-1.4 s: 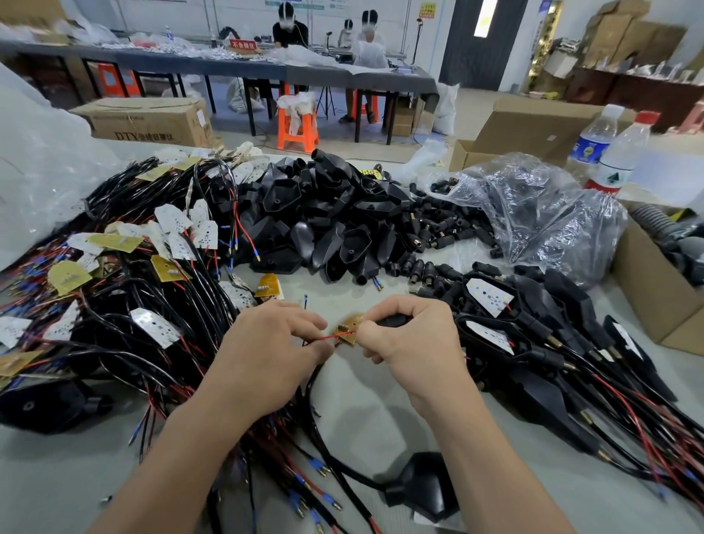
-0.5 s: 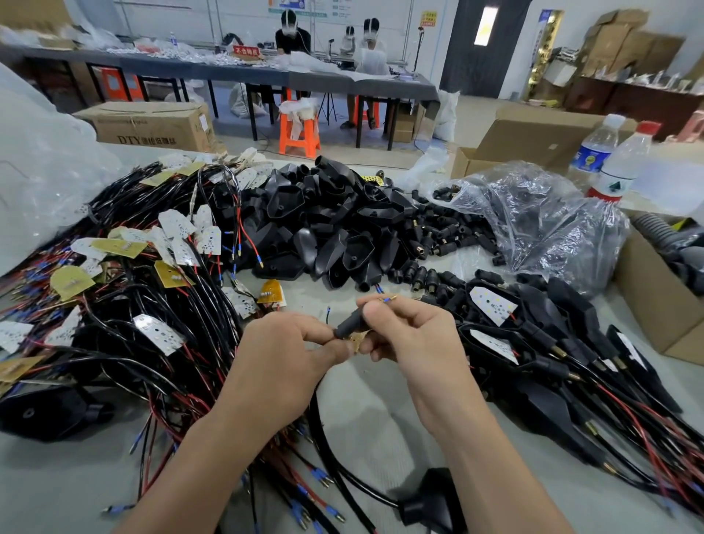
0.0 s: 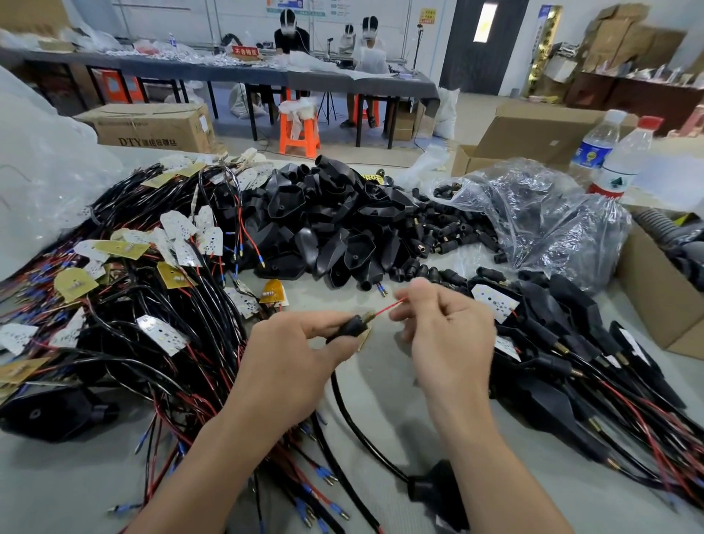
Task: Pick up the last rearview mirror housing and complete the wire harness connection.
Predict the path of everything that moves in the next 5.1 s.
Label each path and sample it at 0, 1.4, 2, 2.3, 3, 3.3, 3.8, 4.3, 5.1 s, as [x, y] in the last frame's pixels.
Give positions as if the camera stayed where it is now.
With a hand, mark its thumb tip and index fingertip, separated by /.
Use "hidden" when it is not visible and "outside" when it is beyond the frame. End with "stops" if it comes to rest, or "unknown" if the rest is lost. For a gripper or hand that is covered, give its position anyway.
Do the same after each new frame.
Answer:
black stem with brass threaded tip: [349, 329] [327, 319] [314, 307] [316, 306] [315, 305] [311, 302] [325, 310] stops
wire harness with LED board: [350, 422] [371, 424] [364, 414] [360, 414] [359, 415] [350, 410] [343, 421] [343, 421] [339, 416]
left hand: [361, 337]/[373, 318] [307, 292]/[318, 296] [287, 286]/[297, 287] [290, 287]/[296, 289] [290, 285]/[295, 286] [284, 283]/[292, 284] [301, 286]/[311, 286] [297, 289]/[306, 292] [295, 288]/[304, 283]
right hand: [416, 282]/[392, 299] [374, 314]/[364, 305] [376, 317]/[365, 317] [376, 319]/[365, 317] [376, 316]/[367, 307] [366, 321]/[356, 311] [348, 326]/[346, 329] [349, 326]/[362, 342] [348, 323]/[323, 341]

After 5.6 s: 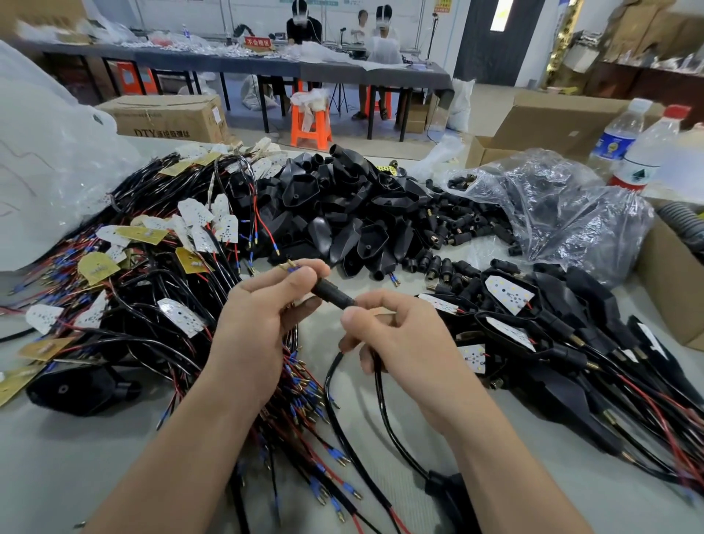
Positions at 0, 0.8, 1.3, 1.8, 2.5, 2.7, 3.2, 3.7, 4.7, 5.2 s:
black mirror housing: [453, 501] [453, 501] [460, 468] [437, 443] [444, 451] [422, 429] [400, 332] [358, 300] [357, 297] [350, 296]
black stem with brass threaded tip: [333, 295] [316, 327] [315, 328] [345, 311] [350, 331] [352, 352] [452, 260] [436, 287] [432, 295] [433, 297]
wire harness with LED board: [382, 402] [362, 381] [345, 354] [335, 300] [318, 296] [289, 295] [524, 205] [491, 280] [510, 290] [508, 300]
left hand: [310, 271]/[326, 265] [269, 255]/[282, 254] [236, 247]/[247, 245] [336, 286]/[353, 285] [303, 261]/[320, 268] [249, 246]/[268, 248] [391, 312]/[417, 330] [374, 320]/[364, 264] [348, 285]/[347, 315] [350, 294]/[329, 260]
right hand: [344, 313]/[343, 320] [305, 348]/[336, 391] [352, 380]/[356, 385] [343, 338]/[352, 331] [337, 349]/[355, 368] [343, 374]/[358, 385] [430, 267]/[419, 260] [404, 290]/[394, 276] [391, 303]/[395, 293] [393, 304]/[395, 292]

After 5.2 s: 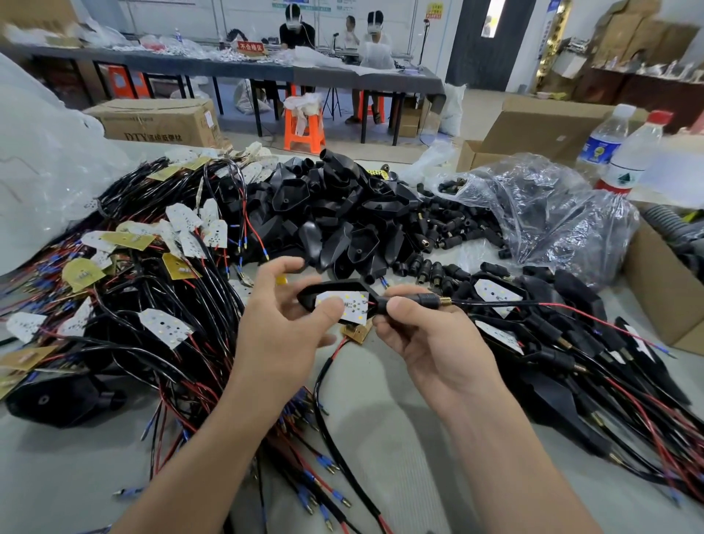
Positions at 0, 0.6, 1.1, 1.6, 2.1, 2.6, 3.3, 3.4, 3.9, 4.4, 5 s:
black mirror housing: [336, 302] [330, 302] [330, 310] [342, 306] [344, 314] [350, 305] [327, 301] [331, 299] [338, 305] [309, 295] [497, 252]
black stem with brass threaded tip: [421, 302] [399, 298] [401, 300] [400, 297] [396, 292] [400, 286] [390, 297] [393, 292] [394, 294] [375, 297] [559, 275]
wire harness with LED board: [495, 304] [482, 297] [482, 291] [480, 292] [476, 273] [479, 273] [493, 308] [497, 306] [497, 308] [476, 333] [665, 321]
left hand: [338, 299]/[317, 265] [325, 288]/[340, 290] [341, 306]/[339, 322] [339, 301]/[357, 312] [347, 303]/[361, 316] [324, 296]/[345, 300] [306, 274]/[334, 300] [310, 288]/[336, 302] [326, 324]/[345, 283] [320, 296]/[326, 290] [486, 289]/[476, 268]
right hand: [382, 308]/[384, 297] [404, 297]/[399, 286] [399, 312]/[406, 290] [394, 312]/[395, 283] [389, 305]/[384, 278] [393, 298]/[388, 276] [379, 295]/[376, 293] [387, 293]/[382, 289] [388, 308]/[384, 287] [368, 301]/[379, 281] [669, 331]/[668, 314]

